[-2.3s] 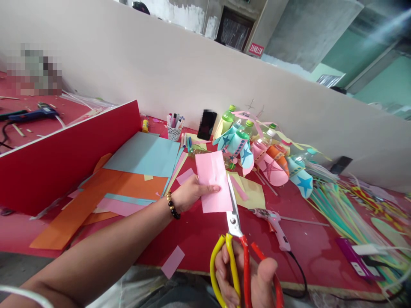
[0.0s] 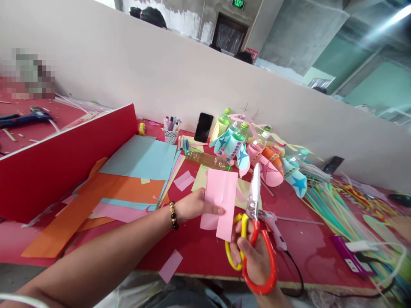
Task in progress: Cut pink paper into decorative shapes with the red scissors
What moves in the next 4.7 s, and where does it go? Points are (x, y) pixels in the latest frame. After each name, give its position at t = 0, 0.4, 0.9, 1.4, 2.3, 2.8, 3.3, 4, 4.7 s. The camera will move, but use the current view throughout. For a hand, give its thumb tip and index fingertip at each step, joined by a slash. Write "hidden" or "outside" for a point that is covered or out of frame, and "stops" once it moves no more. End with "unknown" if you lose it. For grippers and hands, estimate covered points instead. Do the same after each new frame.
red and yellow scissors: (252, 222) (253, 197) (243, 188) (237, 193) (215, 215) stops
pink paper sheet: (216, 199) (214, 208) (189, 180) stops
pink paper strip: (227, 207) (226, 214) (219, 202) (215, 201) (214, 211) (212, 207) (218, 197) stops
left hand: (225, 215)/(228, 206) (221, 221)/(212, 217) (195, 176)/(185, 176) (219, 195)/(213, 197) (220, 200)/(220, 201) (220, 192)/(220, 193) (219, 200)/(213, 203) (218, 196)/(214, 199) (217, 193)/(214, 191)
right hand: (244, 234)/(237, 234) (232, 205)/(241, 203) (226, 196)/(234, 195) (223, 199)/(231, 197) (228, 197)/(222, 204) (223, 203)/(224, 202) (227, 197)/(224, 197) (229, 197)/(226, 195) (231, 198)/(230, 194)

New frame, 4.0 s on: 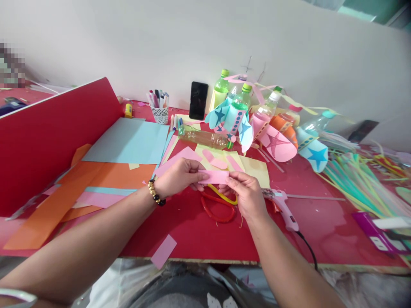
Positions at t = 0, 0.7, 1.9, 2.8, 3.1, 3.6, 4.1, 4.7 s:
left hand: (212, 177)/(208, 181) (210, 174)/(207, 172) (204, 175)/(204, 171) (212, 176)/(209, 174) (213, 178)/(209, 175) (210, 172)/(206, 175) (211, 170)/(203, 175) (210, 170)/(203, 174)

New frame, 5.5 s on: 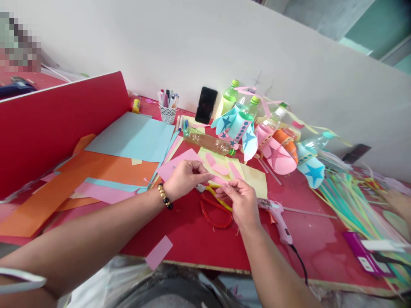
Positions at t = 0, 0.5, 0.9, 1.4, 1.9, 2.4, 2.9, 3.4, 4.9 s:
red and yellow scissors: (209, 199) (209, 199) (209, 199) (209, 199) (209, 199) (209, 199) (206, 193) (216, 193) (212, 195)
pink paper strip: (218, 181) (217, 184) (215, 185) (215, 190) (215, 181) (212, 174) (204, 158) (184, 134) (194, 142)
left hand: (215, 176)/(206, 179) (215, 179)/(202, 179) (213, 180)/(205, 172) (214, 190)/(211, 193) (213, 179)/(209, 178) (222, 185)/(217, 186) (211, 167)/(202, 169) (191, 145)/(186, 147) (198, 155)/(189, 149)
right hand: (224, 184)/(225, 188) (220, 184)/(219, 192) (219, 186)/(219, 195) (216, 190)/(215, 199) (222, 187)/(219, 196) (221, 184)/(216, 191) (215, 197)/(214, 190) (216, 200)/(218, 190) (222, 203)/(219, 203)

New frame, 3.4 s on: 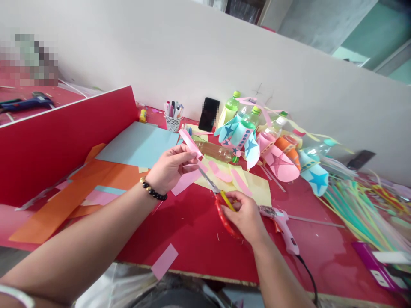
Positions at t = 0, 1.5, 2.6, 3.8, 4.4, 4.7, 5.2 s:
pink paper strip: (191, 144) (200, 152) (202, 153) (203, 154) (192, 157) stops
left hand: (197, 154)/(192, 156) (203, 164)/(195, 159) (201, 164)/(193, 153) (199, 157)/(196, 156) (193, 153)/(190, 156) stops
right hand: (221, 208)/(223, 198) (227, 211)/(224, 211) (224, 215)/(227, 214) (223, 211)/(228, 215) (222, 212)/(228, 218) (227, 208)/(231, 220) (228, 207)/(230, 222)

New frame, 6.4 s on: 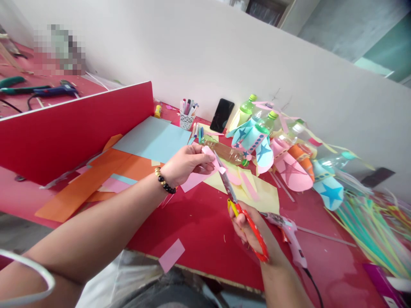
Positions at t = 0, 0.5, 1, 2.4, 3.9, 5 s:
red and yellow scissors: (234, 203) (233, 202) (235, 203) (234, 202) (216, 212) (231, 224)
pink paper strip: (212, 158) (213, 163) (213, 165) (213, 169) (205, 164) (228, 198)
left hand: (216, 157)/(214, 161) (218, 166)/(215, 167) (217, 167)/(212, 168) (219, 160)/(212, 168) (214, 156)/(213, 159) (238, 210)/(228, 199)
right hand: (238, 212)/(232, 220) (235, 214)/(234, 217) (232, 212)/(237, 219) (240, 212)/(239, 217) (217, 221)/(220, 210) (233, 198)/(231, 201)

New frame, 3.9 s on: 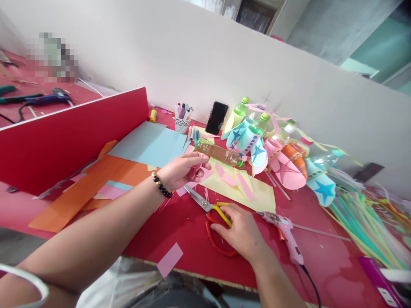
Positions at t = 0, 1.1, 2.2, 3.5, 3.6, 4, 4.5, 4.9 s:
red and yellow scissors: (213, 214) (227, 225) stops
pink paper strip: (200, 167) (224, 200) (232, 199) (223, 202) (224, 205) (225, 192) (226, 197) (224, 196)
left hand: (208, 159)/(208, 162) (234, 211)/(224, 201) (229, 201)/(230, 194) (226, 206)/(228, 197) (226, 212)/(227, 205) (230, 193)/(225, 198) (231, 197)/(223, 202) (231, 195)/(222, 201)
right hand: (214, 223)/(217, 212) (229, 200)/(228, 202) (241, 197)/(245, 205) (250, 191)/(248, 203) (249, 191)/(247, 203) (236, 197)/(233, 202) (230, 201)/(229, 207) (231, 203)/(230, 207)

